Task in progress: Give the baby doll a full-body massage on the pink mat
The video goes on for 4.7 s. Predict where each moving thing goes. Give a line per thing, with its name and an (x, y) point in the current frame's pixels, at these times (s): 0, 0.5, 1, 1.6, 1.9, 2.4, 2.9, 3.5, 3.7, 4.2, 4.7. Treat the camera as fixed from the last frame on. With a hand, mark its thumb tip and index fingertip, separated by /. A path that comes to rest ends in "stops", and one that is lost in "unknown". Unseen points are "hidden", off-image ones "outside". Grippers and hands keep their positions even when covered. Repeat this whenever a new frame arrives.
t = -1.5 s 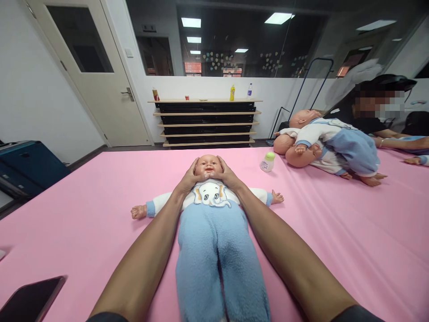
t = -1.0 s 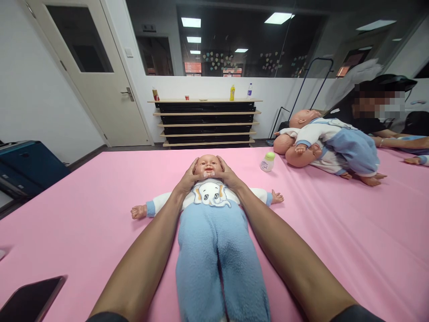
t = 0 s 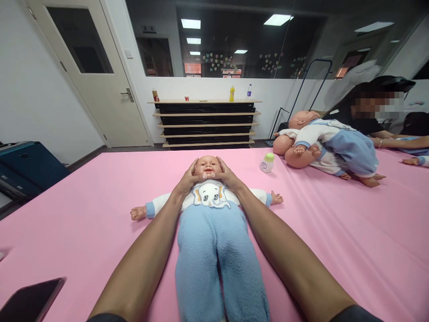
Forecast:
left hand: (207, 176)/(199, 159) (207, 176)/(199, 159) (206, 176)/(199, 159) (207, 177)/(199, 159) (207, 176)/(198, 159) (206, 176)/(199, 159) (206, 175)/(199, 159) (206, 175)/(198, 159) (206, 176)/(199, 159) (207, 176)/(204, 163) (207, 175)/(206, 164)

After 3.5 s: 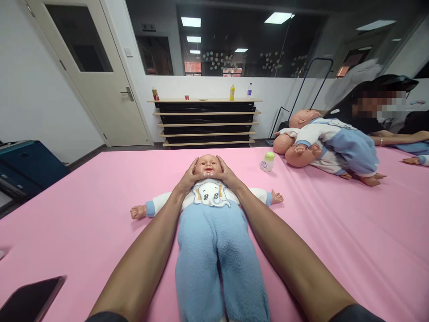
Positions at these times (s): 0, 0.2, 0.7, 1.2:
left hand: (206, 174)/(198, 158) (206, 175)/(199, 158) (207, 175)/(204, 162) (207, 174)/(206, 163)

